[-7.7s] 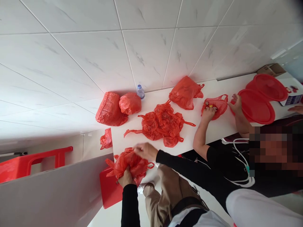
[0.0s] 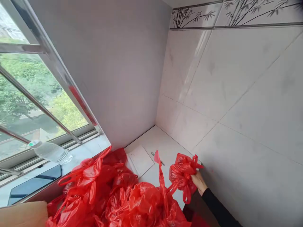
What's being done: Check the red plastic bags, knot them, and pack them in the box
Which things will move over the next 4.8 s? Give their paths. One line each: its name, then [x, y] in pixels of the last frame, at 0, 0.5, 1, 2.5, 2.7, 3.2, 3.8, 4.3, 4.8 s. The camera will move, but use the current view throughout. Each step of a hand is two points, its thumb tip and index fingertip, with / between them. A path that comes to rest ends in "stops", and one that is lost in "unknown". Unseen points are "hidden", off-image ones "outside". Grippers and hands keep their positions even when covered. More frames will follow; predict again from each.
bunch of red plastic bags: hidden hidden [156, 132] [162, 136] stops
small bunch of red plastic bags: [183, 173] [163, 134] hidden hidden hidden hidden hidden hidden hidden
red plastic bag of sweets: hidden hidden hidden [167, 190] [165, 189] [169, 188] [164, 187] [164, 176] [163, 173]
right hand: [187, 169]/[185, 173] [164, 138]/[166, 132] [176, 156]/[173, 148] [180, 163]/[177, 162] [180, 163]/[177, 162] [177, 176]/[175, 174] [167, 176]/[164, 177] [168, 165]/[165, 166] [172, 159]/[170, 159]

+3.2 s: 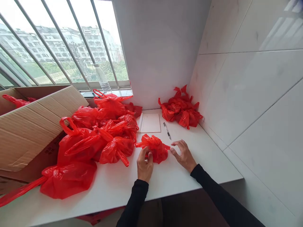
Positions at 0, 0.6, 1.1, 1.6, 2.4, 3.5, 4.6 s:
red plastic bag of sweets: [154, 149] [149, 144] [156, 136] [158, 134] [160, 134] [159, 138] [162, 138]
left hand: [151, 152]/[151, 148] [146, 154]/[146, 148] [146, 138]/[143, 130] [141, 135]/[141, 134] [148, 135]/[146, 133] [158, 145]/[161, 138] [155, 144]/[160, 135]
right hand: [172, 148]/[172, 146] [159, 137]/[156, 137] [168, 129]/[165, 130] [176, 127]/[174, 127] [173, 126]/[172, 129] unknown

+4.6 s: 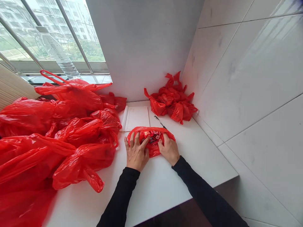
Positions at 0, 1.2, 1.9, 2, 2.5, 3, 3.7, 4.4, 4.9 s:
red plastic bag of sweets: [151, 140] [150, 140] [150, 140] [150, 140] [151, 140] [151, 141] [148, 134] [135, 118] [140, 130]
left hand: [142, 148]/[148, 136] [140, 147]/[145, 136] [142, 148]/[148, 144] [141, 148]/[148, 144] [143, 148]/[150, 136] [140, 148]/[144, 138] [134, 143]/[136, 140] [122, 96]/[127, 104] [145, 124]/[151, 116]
right hand: [161, 140]/[159, 138] [161, 141]/[161, 144] [160, 140]/[161, 137] [161, 140]/[161, 138] [160, 141]/[158, 137] [160, 142]/[159, 142] [160, 111]/[155, 109] [154, 102]/[147, 98] [142, 113]/[137, 107]

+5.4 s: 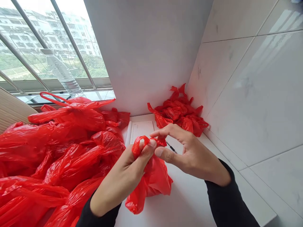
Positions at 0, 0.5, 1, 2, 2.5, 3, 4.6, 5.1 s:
red plastic bag of sweets: [151, 177] [146, 172] [148, 169] [153, 156] [159, 162] [159, 161] hidden outside
left hand: [155, 149]/[153, 159] [154, 145]/[146, 156] [152, 144]/[152, 149] [146, 146]/[151, 135] [124, 134]/[126, 128] [136, 136]/[140, 136] unknown
right hand: [156, 154]/[151, 139] [157, 145]/[152, 134] [157, 144]/[152, 143] [160, 134]/[158, 137] [166, 127]/[165, 131] [166, 125]/[165, 129] [197, 107]/[193, 107] [167, 125]/[166, 119]

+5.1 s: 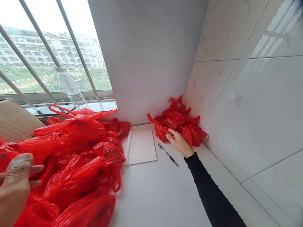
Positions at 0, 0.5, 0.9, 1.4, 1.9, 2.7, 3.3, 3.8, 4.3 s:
red plastic bag of sweets: [164, 131] [169, 143] [143, 157] [138, 148] [143, 153] [149, 159] [143, 176] [144, 170] [158, 177]
right hand: [166, 134]/[166, 129] [174, 127]/[170, 116] [168, 138]/[167, 119] [171, 129]/[168, 124] [151, 162]/[151, 152] [157, 142]/[155, 143] [160, 146]/[160, 145] [168, 136]/[168, 141] [185, 202]/[178, 196]

